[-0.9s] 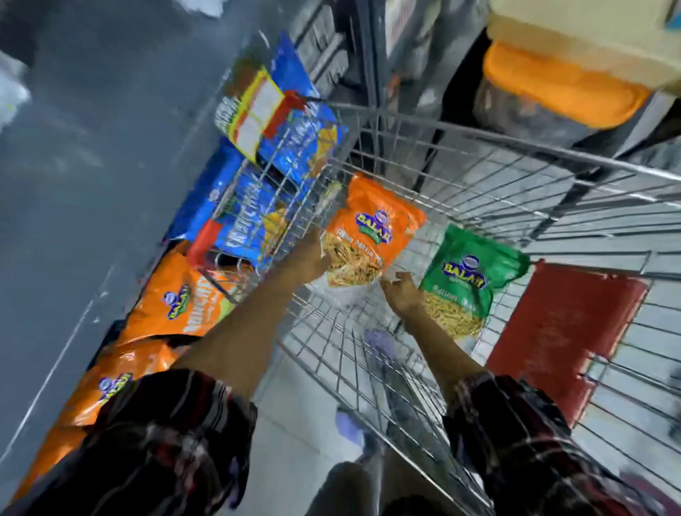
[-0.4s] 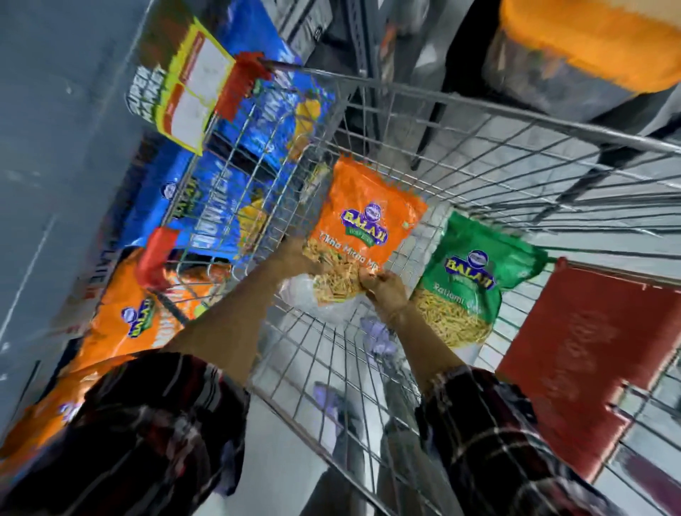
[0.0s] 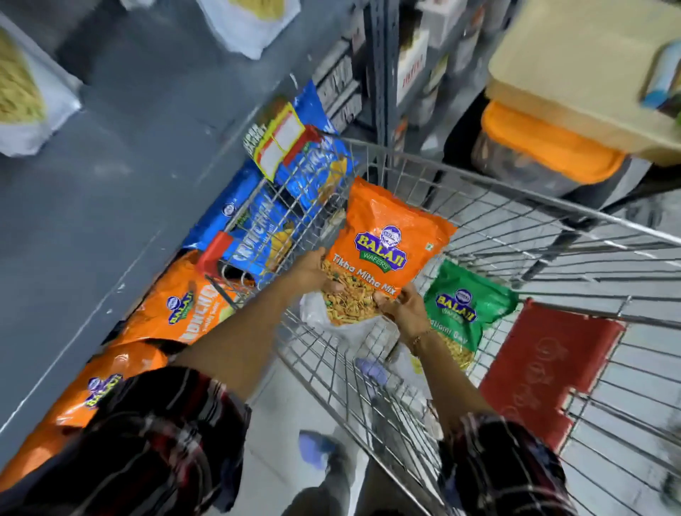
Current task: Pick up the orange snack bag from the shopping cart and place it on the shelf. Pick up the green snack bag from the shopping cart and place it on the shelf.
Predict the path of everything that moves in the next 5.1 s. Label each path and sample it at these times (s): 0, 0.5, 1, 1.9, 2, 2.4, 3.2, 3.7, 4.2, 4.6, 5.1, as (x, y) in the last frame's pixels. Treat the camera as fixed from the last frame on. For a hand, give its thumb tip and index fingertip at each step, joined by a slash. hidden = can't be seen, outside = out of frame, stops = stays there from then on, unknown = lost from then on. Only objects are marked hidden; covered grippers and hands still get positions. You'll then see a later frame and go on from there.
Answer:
orange Balaji Tikha Mitha Mix snack bag: (372, 261) (233, 161) outside outside outside stops
green Balaji Ratlami Sev snack bag: (458, 317) (458, 317) (458, 317) (458, 317) (458, 317) (458, 317) (451, 318) (447, 316) (415, 270) (224, 222) outside
left hand: (345, 290)/(337, 261) (227, 251)/(208, 208) outside outside outside (119, 358)/(135, 352) (418, 321)/(415, 316) (420, 320)/(412, 310) (390, 286)/(386, 270) (205, 265)/(193, 235) outside
right hand: (374, 296)/(383, 282) (283, 231)/(280, 163) outside outside outside (211, 327)/(213, 314) (451, 341)/(470, 346) (444, 331)/(464, 330) (422, 300)/(443, 268) (267, 259)/(248, 211) outside

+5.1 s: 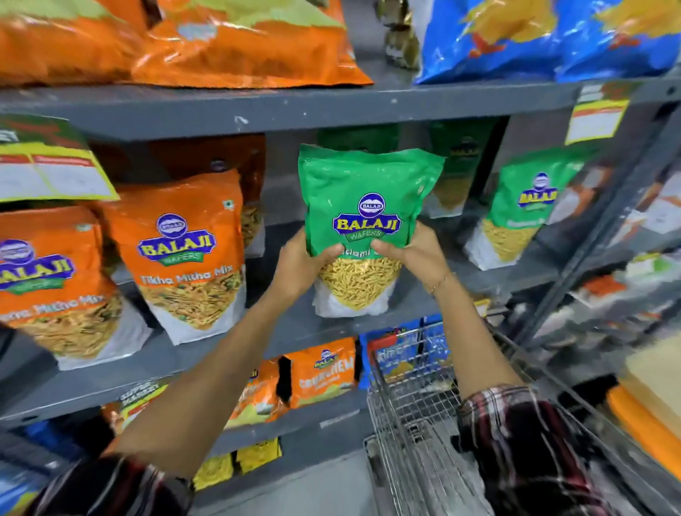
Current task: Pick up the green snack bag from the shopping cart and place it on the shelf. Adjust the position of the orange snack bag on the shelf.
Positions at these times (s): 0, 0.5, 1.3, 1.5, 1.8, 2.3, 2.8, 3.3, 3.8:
orange Balaji Tikha Mitha Mix snack bag: (183, 257) (183, 257) (183, 257) (183, 257) (183, 257) (183, 257) (183, 257) (188, 256) (220, 248)
green Balaji Ratlami Sev snack bag: (365, 231) (345, 225) (344, 226) (369, 222) (398, 218) (401, 218) stops
left hand: (343, 245)/(332, 225) (324, 243)/(309, 228) (334, 304)/(314, 271) (358, 297)/(335, 266) (380, 290)/(356, 259) (384, 287)/(360, 257) (290, 291)/(299, 295) (200, 336)/(162, 316) (219, 323)/(197, 314)
right hand: (372, 249)/(381, 224) (349, 240)/(351, 221) (361, 297)/(357, 268) (382, 291)/(379, 264) (407, 286)/(406, 261) (409, 285)/(406, 258) (388, 288)/(393, 278) (221, 322)/(239, 291) (248, 314)/(257, 285)

